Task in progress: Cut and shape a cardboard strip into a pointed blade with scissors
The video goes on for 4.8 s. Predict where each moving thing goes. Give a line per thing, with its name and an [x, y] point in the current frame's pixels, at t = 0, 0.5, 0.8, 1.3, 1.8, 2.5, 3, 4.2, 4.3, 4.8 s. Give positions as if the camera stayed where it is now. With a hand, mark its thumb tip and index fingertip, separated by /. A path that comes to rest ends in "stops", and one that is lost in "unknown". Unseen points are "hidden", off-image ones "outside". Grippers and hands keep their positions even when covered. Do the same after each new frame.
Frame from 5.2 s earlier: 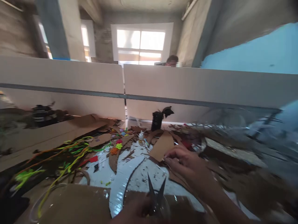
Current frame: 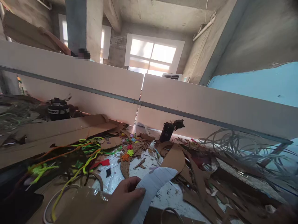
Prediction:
curved white-faced cardboard strip: [150, 185] [155, 193] [152, 187] [150, 182] [148, 182] [147, 186] [147, 187] [143, 166] [147, 169] [157, 159]
left hand: [145, 192]/[146, 192] [144, 199]/[145, 201] [140, 193]/[141, 194] [138, 187]/[139, 189] [143, 186]/[141, 189] [143, 183]/[147, 190] [143, 184]/[146, 193] [141, 166]/[145, 162] [146, 163]/[149, 164] [156, 155]/[155, 157]

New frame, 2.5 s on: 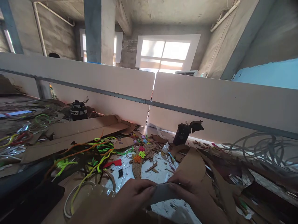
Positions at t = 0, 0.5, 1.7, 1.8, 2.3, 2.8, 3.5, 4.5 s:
curved white-faced cardboard strip: [161, 192] [160, 194] [156, 171] [160, 174] [170, 164] [170, 162] [170, 165] [172, 166]
left hand: [155, 189]/[161, 196] [156, 190]/[159, 200] [154, 170]/[158, 166] [159, 167]/[163, 168] [170, 159]/[169, 162] [177, 163]/[175, 163] [178, 169]/[177, 168] [178, 169]/[177, 170]
right hand: [168, 184]/[168, 191] [167, 185]/[166, 193] [163, 186]/[158, 188] [165, 184]/[161, 187] [177, 170]/[171, 170] [178, 167]/[174, 169] [179, 169]/[176, 172] [179, 171]/[178, 175]

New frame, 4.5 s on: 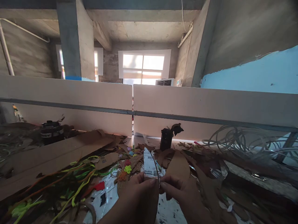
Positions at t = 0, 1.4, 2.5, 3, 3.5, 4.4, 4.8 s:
curved white-faced cardboard strip: [152, 179] [152, 179] [153, 185] [164, 166] [149, 174] [149, 174] [153, 182]
left hand: [158, 181]/[157, 183] [156, 182]/[158, 184] [156, 180]/[159, 172] [152, 178]/[156, 170] [153, 177]/[153, 171] [153, 174]/[150, 164] [153, 172]/[163, 183]
right hand: [159, 183]/[159, 188] [160, 184]/[159, 188] [158, 189]/[153, 175] [169, 168]/[166, 169] [150, 184]/[151, 201] [152, 193]/[150, 185] [154, 184]/[153, 191]

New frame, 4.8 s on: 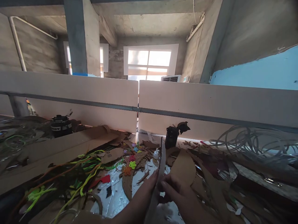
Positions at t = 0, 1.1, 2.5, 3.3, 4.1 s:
left hand: [159, 169]/[168, 181] [161, 175]/[171, 186] [162, 175]/[169, 181] [159, 175]/[158, 184] [161, 177]/[159, 185]
right hand: [160, 181]/[159, 188] [160, 183]/[164, 191] [162, 184]/[164, 192] [161, 184]/[161, 190] [161, 185]/[164, 191]

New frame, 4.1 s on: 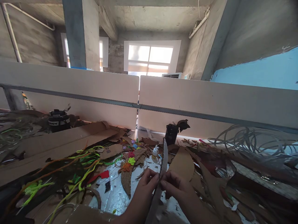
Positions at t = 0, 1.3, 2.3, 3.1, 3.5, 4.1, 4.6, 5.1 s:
left hand: [160, 173]/[158, 181] [160, 174]/[158, 183] [164, 180]/[163, 182] [163, 180]/[163, 181] [164, 178]/[159, 178] [163, 180]/[157, 179] stops

